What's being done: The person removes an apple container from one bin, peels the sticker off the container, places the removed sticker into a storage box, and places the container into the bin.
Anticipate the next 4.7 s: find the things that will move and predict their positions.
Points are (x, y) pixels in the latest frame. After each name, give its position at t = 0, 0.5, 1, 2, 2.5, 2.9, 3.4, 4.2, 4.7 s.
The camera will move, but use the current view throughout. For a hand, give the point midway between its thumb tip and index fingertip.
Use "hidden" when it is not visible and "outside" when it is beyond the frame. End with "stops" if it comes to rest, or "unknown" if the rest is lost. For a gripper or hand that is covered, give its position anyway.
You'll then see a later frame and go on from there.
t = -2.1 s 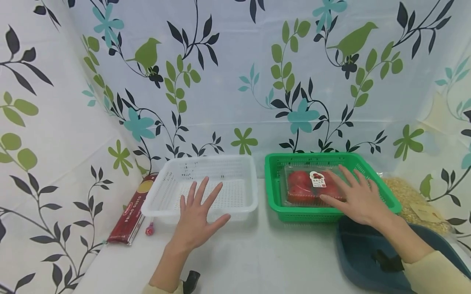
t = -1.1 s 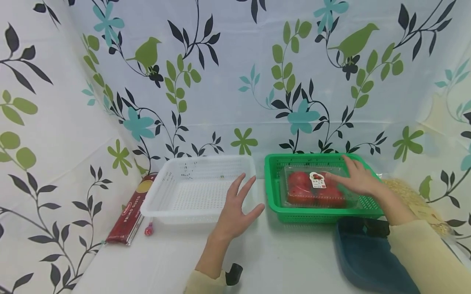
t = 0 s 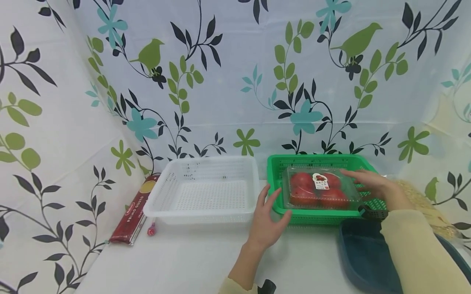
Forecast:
clear plastic container of red fruit: (321, 189) (321, 189) (321, 188) (322, 183) (322, 176) (319, 171) (310, 173) (283, 200) (274, 223)
white sticker with red fruit print: (320, 181) (320, 181) (320, 181) (317, 175) (318, 166) (318, 159) (309, 160) (280, 188) (269, 210)
left hand: (280, 199) (282, 204) (281, 206) (281, 206) (281, 206) (279, 202) (263, 190) (232, 200) (222, 219)
right hand: (345, 171) (346, 178) (345, 182) (345, 172) (347, 163) (346, 161) (338, 161) (314, 186) (304, 200)

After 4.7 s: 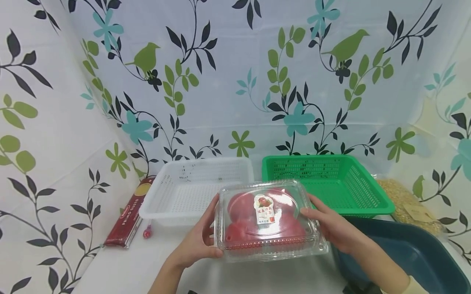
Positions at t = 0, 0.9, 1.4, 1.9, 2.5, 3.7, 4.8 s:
clear plastic container of red fruit: (269, 221) (267, 250) (266, 257) stops
white sticker with red fruit print: (264, 209) (265, 240) (264, 246) stops
left hand: (219, 219) (217, 243) (219, 251) (220, 251) (220, 250) (225, 231) (228, 233)
right hand: (298, 199) (302, 228) (298, 237) (296, 237) (296, 237) (288, 208) (256, 225)

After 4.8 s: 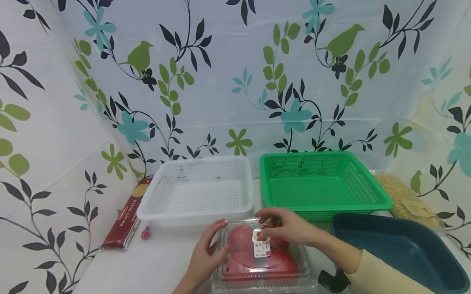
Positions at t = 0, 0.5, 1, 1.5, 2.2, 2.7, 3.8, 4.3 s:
white sticker with red fruit print: (261, 244) (261, 244) (261, 244) (262, 244) (261, 244) (262, 244) (264, 242) (268, 235)
right hand: (254, 224) (251, 228) (253, 232) (256, 234) (256, 232) (257, 232) (261, 228) (267, 223)

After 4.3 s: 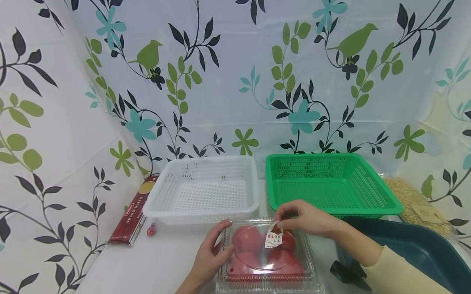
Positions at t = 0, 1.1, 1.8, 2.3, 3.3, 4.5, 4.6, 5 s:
white sticker with red fruit print: (274, 237) (326, 231) (360, 245) (369, 255) stops
right hand: (272, 225) (325, 221) (355, 236) (365, 245) (359, 232) (300, 222) (300, 223) (299, 225)

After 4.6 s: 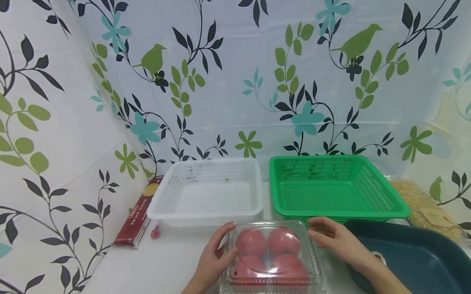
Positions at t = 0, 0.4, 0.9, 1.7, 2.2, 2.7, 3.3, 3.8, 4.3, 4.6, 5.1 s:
clear plastic container of red fruit: (270, 256) (270, 256) (270, 256) (269, 257) (268, 258) (267, 256) (266, 256) (266, 256) (266, 249) (267, 248) (267, 241)
left hand: (234, 234) (233, 234) (227, 231) (225, 239) (223, 238) (222, 236) (218, 237) (216, 233) (214, 227) (216, 226) (212, 219)
right hand: (305, 225) (303, 228) (299, 233) (301, 238) (301, 236) (301, 235) (303, 232) (306, 231) (308, 228) (307, 230) (307, 226)

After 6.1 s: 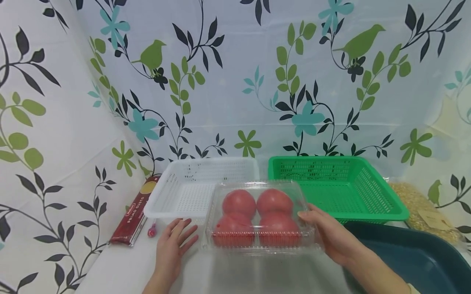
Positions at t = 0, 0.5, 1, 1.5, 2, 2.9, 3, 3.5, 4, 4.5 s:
clear plastic container of red fruit: (257, 216) (248, 200) (235, 187) (228, 177) (219, 173) (210, 172) (210, 173) (208, 178) (208, 182) (203, 184)
left hand: (177, 217) (167, 213) (158, 212) stops
right hand: (295, 205) (281, 189) (265, 176) (255, 166) (243, 163) (230, 162) (229, 162) (223, 166) (223, 170) (219, 169)

